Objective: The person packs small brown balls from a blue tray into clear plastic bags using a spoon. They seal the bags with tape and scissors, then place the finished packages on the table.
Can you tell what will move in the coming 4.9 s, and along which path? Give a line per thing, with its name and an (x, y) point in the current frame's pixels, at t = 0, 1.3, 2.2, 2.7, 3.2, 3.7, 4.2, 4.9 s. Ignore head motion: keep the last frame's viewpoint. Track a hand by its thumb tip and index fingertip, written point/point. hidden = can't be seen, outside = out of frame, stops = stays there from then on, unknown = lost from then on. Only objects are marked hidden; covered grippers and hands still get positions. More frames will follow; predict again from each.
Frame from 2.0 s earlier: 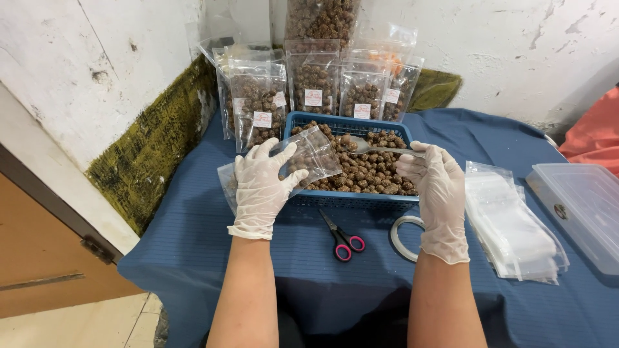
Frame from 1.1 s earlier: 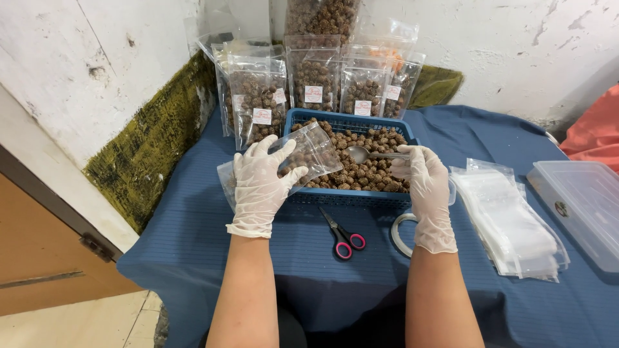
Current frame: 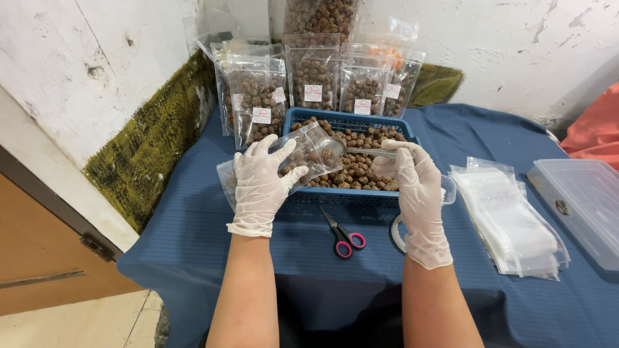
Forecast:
metal spoon: (362, 151) (391, 150) (381, 161) (360, 158) (373, 145) (369, 143) (393, 148) (379, 156)
right hand: (402, 148)/(387, 146) (431, 144)/(417, 144) (425, 144)/(408, 148) (390, 154)/(377, 153) (415, 144)/(401, 144) (418, 147)/(401, 139) (409, 153)/(400, 148) (409, 153)/(396, 153)

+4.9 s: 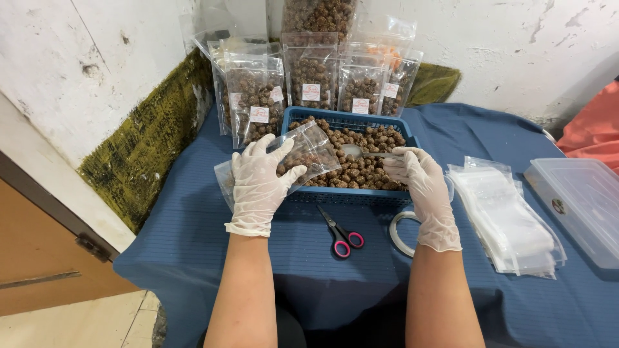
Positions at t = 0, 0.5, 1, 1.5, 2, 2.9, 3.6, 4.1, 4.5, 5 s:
metal spoon: (377, 155) (378, 149) (352, 151) (396, 147) (376, 152) (379, 147) (379, 151) (367, 159) (370, 153) (367, 157)
right hand: (408, 152)/(394, 152) (418, 146)/(404, 145) (393, 154)/(375, 146) (413, 154)/(402, 144) (404, 155)/(388, 151) (425, 146)/(406, 143) (421, 148)/(402, 145) (406, 152)/(390, 153) (414, 147)/(399, 147) (408, 151)/(389, 150)

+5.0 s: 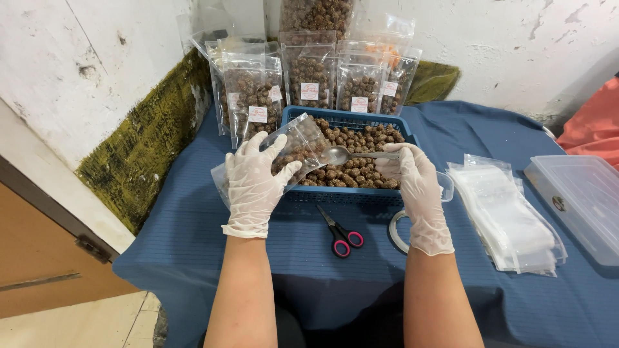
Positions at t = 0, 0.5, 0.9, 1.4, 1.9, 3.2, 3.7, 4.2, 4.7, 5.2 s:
metal spoon: (366, 156) (360, 161) (376, 145) (394, 147) (378, 159) (384, 144) (377, 151) (369, 157) (368, 148) (340, 152)
left hand: (299, 165)/(284, 139) (290, 151)/(272, 126) (297, 166)/(280, 144) (296, 151)/(279, 127) (294, 149)/(275, 123) (301, 165)/(285, 143) stops
right hand: (407, 150)/(388, 148) (397, 155)/(383, 153) (423, 143)/(407, 141) (434, 145)/(415, 139) (415, 147)/(396, 151) (423, 145)/(405, 138) (406, 149)/(391, 150) (402, 150)/(387, 152) (407, 147)/(392, 146) (382, 154)/(361, 148)

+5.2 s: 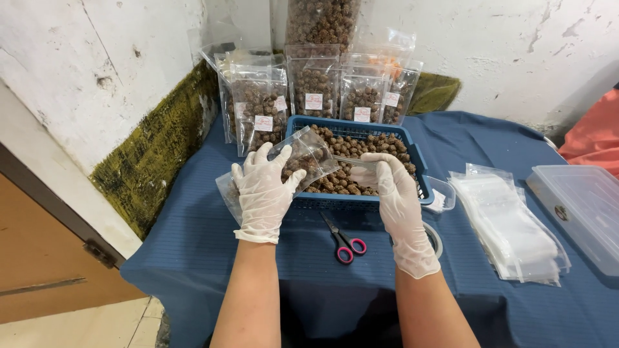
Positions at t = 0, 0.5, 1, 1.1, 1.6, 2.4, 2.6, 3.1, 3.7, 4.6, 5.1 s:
metal spoon: (343, 159) (383, 156) (370, 161) (367, 162) (370, 161) (348, 158) (369, 148) (395, 175) hidden hidden (389, 184)
clear zip bag of brown balls, unlabeled: (278, 172) (277, 171) (277, 170) (277, 169) (278, 170) (278, 170) (278, 169) (285, 164) (331, 169) (335, 173) (311, 209)
left hand: (304, 172)/(288, 150) (301, 171)/(285, 150) (301, 171)/(284, 149) (301, 171)/(284, 150) (301, 172)/(284, 150) (303, 172)/(286, 149) (302, 170)/(284, 147) (300, 168)/(252, 129) (337, 175)/(301, 148) (301, 172)/(299, 169) (282, 214)/(279, 214)
right hand: (384, 162)/(364, 156) (414, 157)/(398, 154) (396, 162)/(380, 156) (391, 163)/(376, 157) (405, 158)/(387, 156) (388, 164)/(369, 155) (400, 160)/(387, 151) (415, 198)/(408, 183) (362, 173)/(359, 171) (376, 173)/(370, 176) (345, 206)/(343, 206)

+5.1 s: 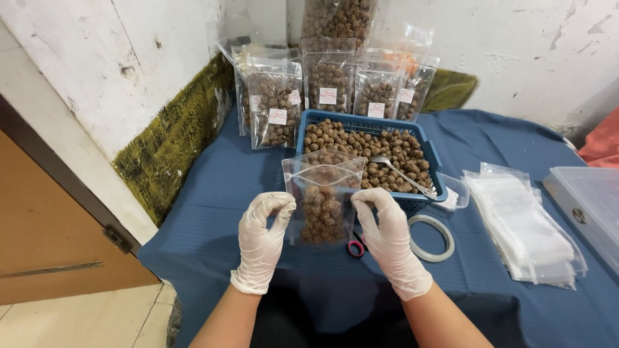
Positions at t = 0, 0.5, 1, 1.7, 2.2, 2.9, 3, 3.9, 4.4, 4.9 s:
clear zip bag of brown balls, unlabeled: (323, 199) (320, 192) (341, 176) (329, 192) (337, 201) (334, 202) (332, 204) (356, 178) (350, 194) (349, 193)
left hand: (295, 203)/(292, 203) (291, 202)/(290, 195) (305, 215)/(305, 210) (333, 222)/(318, 188) (339, 233)/(326, 205) (338, 228)/(327, 205) (337, 226)/(326, 200) (369, 175)/(365, 152) (361, 164)/(359, 159) (350, 171)/(350, 161)
right hand: (357, 197)/(356, 197) (341, 207)/(342, 199) (363, 196)/(360, 195) (328, 228)/(329, 210) (324, 235)/(327, 215) (326, 227)/(330, 206) (326, 228)/(329, 210) (374, 158)/(377, 142) (367, 163)/(365, 157) (367, 165)/(361, 164)

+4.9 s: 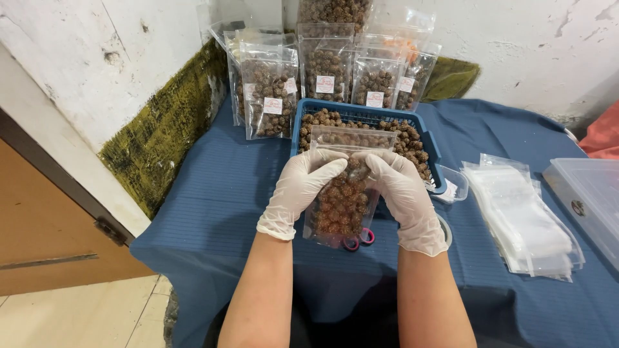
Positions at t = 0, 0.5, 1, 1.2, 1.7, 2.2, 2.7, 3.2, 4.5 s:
clear zip bag of brown balls, unlabeled: (345, 187) (342, 185) (348, 188) (350, 191) (353, 191) (356, 198) (355, 188) stops
left hand: (347, 164)/(347, 154) (346, 158)/(347, 148) (354, 161)/(354, 147) (362, 171)/(364, 157) (362, 171)/(362, 158) (366, 172)/(366, 160) (351, 164)/(349, 158) (360, 175)/(363, 167) (364, 180)/(361, 166)
right hand: (364, 157)/(358, 156) (371, 157)/(368, 153) (382, 161)/(380, 154) (373, 170)/(376, 161) (367, 172)/(372, 162) (372, 174)/(376, 165) (373, 171)/(383, 149) (365, 182)/(366, 173) (370, 179)/(371, 170)

